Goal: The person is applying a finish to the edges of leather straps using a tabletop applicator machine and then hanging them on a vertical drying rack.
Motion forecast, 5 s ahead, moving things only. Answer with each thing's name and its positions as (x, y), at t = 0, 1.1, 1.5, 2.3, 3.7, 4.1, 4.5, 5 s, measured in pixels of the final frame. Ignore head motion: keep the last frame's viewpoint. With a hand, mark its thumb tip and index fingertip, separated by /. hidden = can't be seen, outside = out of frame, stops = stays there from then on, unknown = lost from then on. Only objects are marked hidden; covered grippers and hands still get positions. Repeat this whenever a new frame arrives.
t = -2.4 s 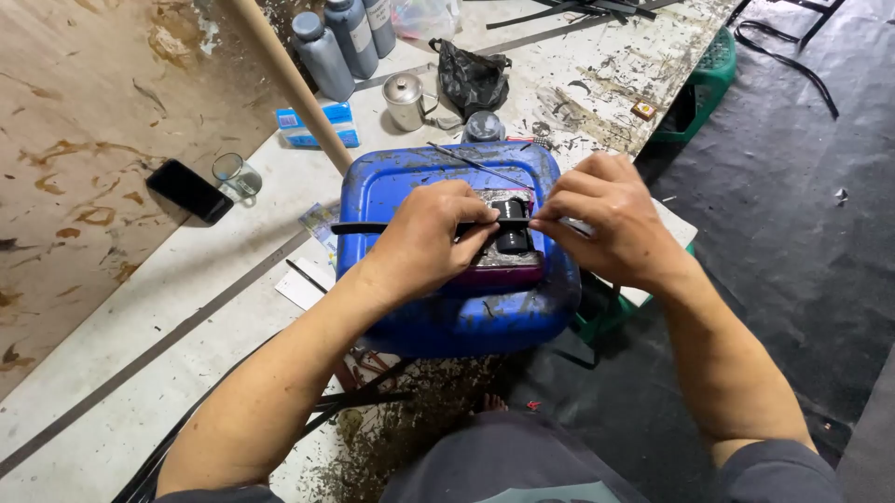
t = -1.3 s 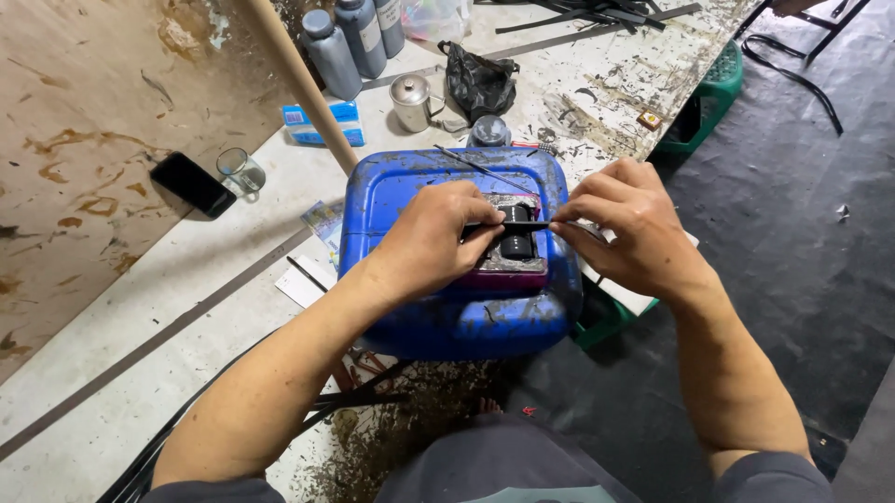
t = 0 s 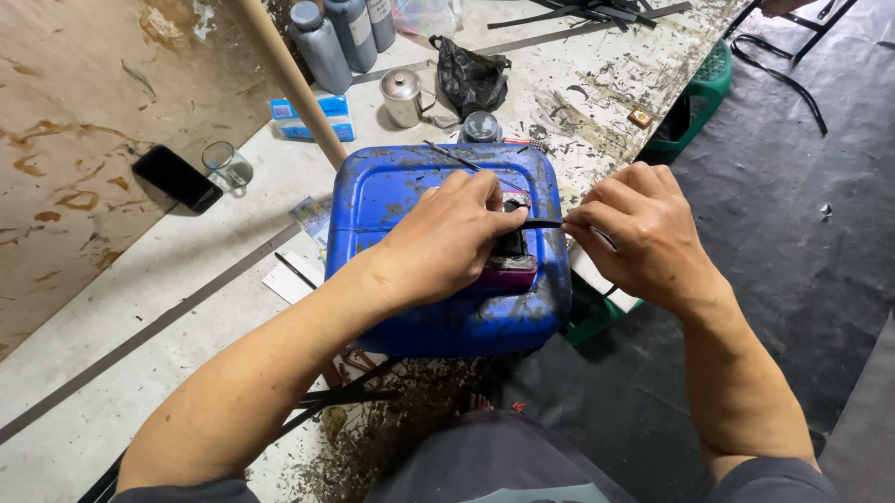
black leather strap: (543, 224) (560, 216) (560, 216) (569, 219) (525, 378) outside outside outside
small dark wiping pad: hidden hidden hidden hidden (493, 385) outside outside outside
left hand: (490, 228)/(521, 228) (510, 222)/(513, 225) (522, 220)/(523, 226) (531, 219)/(536, 224) (514, 385)/(510, 409) outside outside outside
right hand: (569, 221)/(579, 226) (585, 201)/(607, 213) (581, 203)/(613, 217) (589, 208)/(621, 228) (530, 402)/(556, 405) outside outside outside

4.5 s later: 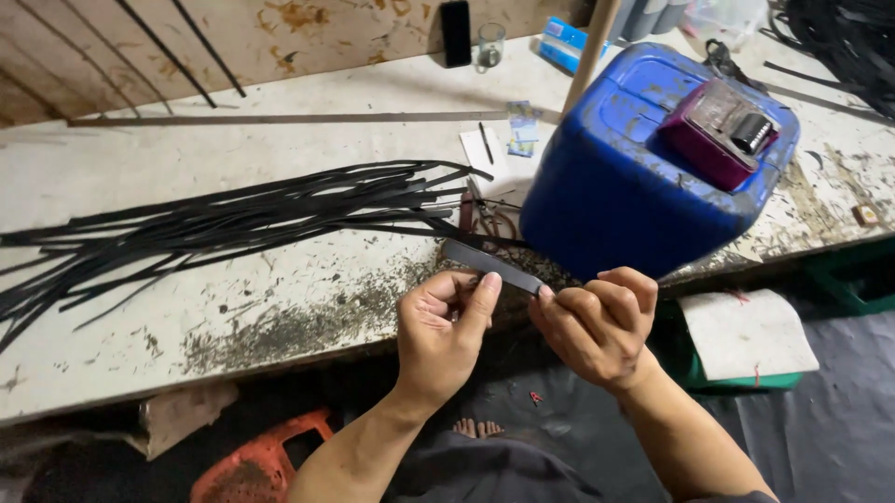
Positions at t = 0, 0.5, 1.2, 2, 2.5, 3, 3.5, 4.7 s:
black leather strap: (517, 277) (435, 312) (338, 409) (209, 495) (230, 493) (213, 499) outside outside
small dark wiping pad: (477, 279) (417, 328) (298, 445) outside outside outside hidden hidden
left hand: (498, 277)/(500, 299) (434, 321)/(443, 337) (314, 428)/(331, 451) outside outside outside outside outside
right hand: (537, 296)/(542, 304) (479, 356)/(475, 344) (379, 422)/(373, 441) outside outside (288, 455)/(296, 488) (257, 498)/outside outside

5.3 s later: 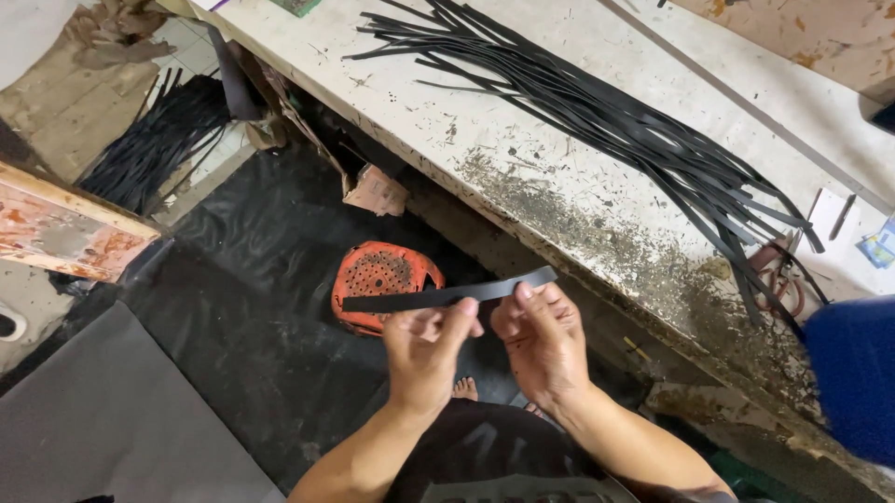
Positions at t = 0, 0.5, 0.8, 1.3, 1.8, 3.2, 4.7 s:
black leather strap: (454, 295) (458, 292) (467, 291) (463, 289) (473, 290) (466, 285) (420, 220)
left hand: (473, 308)/(478, 333) (470, 301)/(480, 326) (476, 298)/(488, 320) (487, 299)/(493, 320) (462, 302)/(471, 323) (382, 308)/(396, 330) (423, 218)/(421, 255)
right hand: (522, 291)/(528, 319) (532, 283)/(540, 314) (535, 282)/(545, 312) (529, 282)/(535, 312) (555, 275)/(555, 296) (602, 240)/(597, 257) (510, 189)/(530, 212)

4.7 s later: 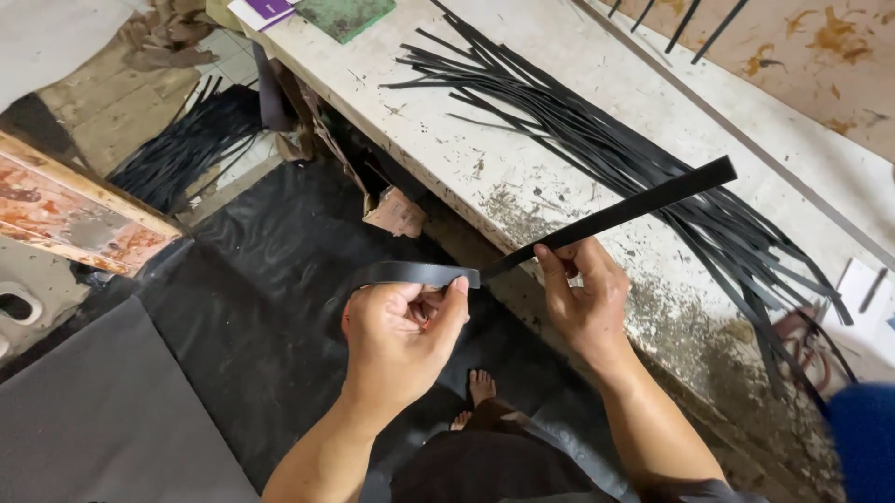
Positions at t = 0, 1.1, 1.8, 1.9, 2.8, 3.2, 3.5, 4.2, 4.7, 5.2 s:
black leather strap: (454, 275) (512, 61) outside outside outside outside outside outside outside outside
left hand: (463, 283)/(457, 318) (529, 66)/(511, 105) outside outside outside outside outside outside outside outside
right hand: (544, 248)/(563, 274) (557, 80)/(571, 102) outside/(560, 13) outside outside outside outside outside outside outside

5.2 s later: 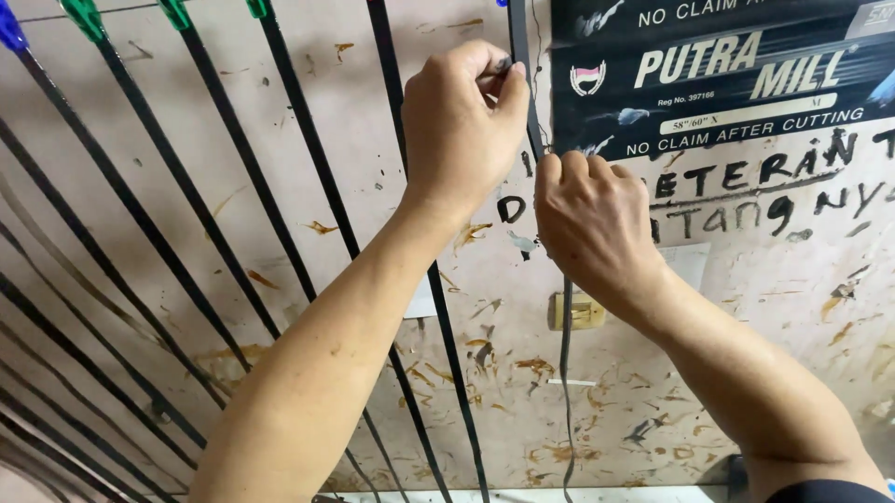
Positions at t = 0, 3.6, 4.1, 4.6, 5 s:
black leather strap: (566, 300) (497, 206) (523, 411) outside outside
small dark wiping pad: (501, 67) hidden hidden (471, 160) (505, 394)
left hand: (518, 66)/(513, 97) (469, 40)/(474, 58) (467, 48)/(467, 78) (493, 161)/(491, 175) (515, 409)/(519, 400)

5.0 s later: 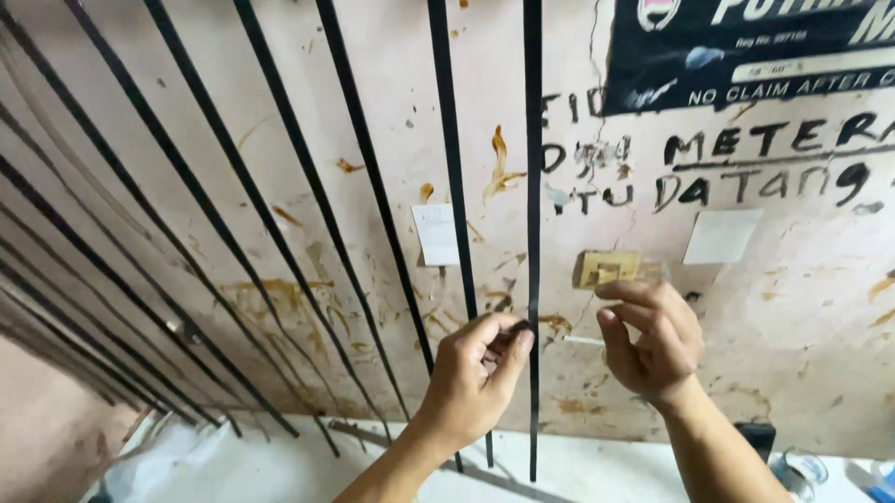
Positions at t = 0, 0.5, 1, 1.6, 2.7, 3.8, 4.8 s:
small dark wiping pad: (519, 328) outside outside outside outside outside outside
left hand: (528, 342)/(532, 335) outside outside outside outside outside outside
right hand: (609, 310)/(612, 317) (574, 499)/outside outside outside outside outside outside

